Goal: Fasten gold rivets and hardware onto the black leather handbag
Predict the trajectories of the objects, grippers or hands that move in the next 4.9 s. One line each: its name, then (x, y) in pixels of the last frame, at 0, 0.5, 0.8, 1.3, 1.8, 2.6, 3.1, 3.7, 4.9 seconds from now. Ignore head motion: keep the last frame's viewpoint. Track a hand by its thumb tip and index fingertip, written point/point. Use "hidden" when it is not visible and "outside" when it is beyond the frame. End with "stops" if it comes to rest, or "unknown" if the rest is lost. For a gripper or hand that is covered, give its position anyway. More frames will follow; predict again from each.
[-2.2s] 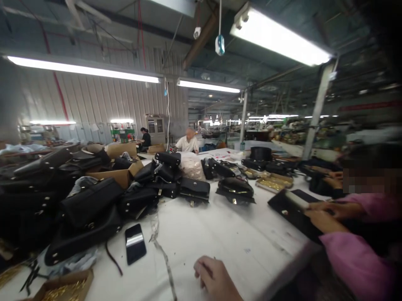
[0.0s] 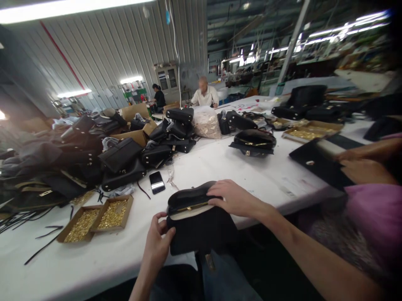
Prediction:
left hand: (176, 224)/(168, 214) (174, 226)/(168, 208) (179, 231)/(164, 207) (178, 234)/(176, 213) (178, 236)/(175, 215) (179, 234)/(175, 213) stops
right hand: (208, 199)/(206, 198) (202, 204)/(204, 202) (185, 186)/(189, 189) (149, 185)/(161, 180) (151, 189)/(162, 178) (151, 189)/(161, 178) (151, 189)/(161, 178) (151, 188)/(161, 178) (148, 190)/(158, 182)

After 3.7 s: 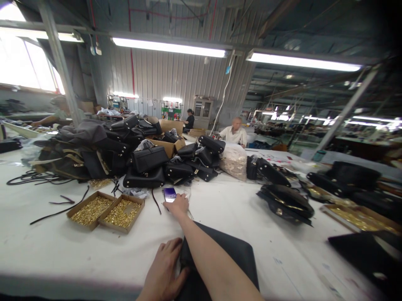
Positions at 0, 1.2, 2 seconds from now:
right hand: (165, 202)/(177, 196) (163, 203)/(175, 199) (250, 240)/(248, 239)

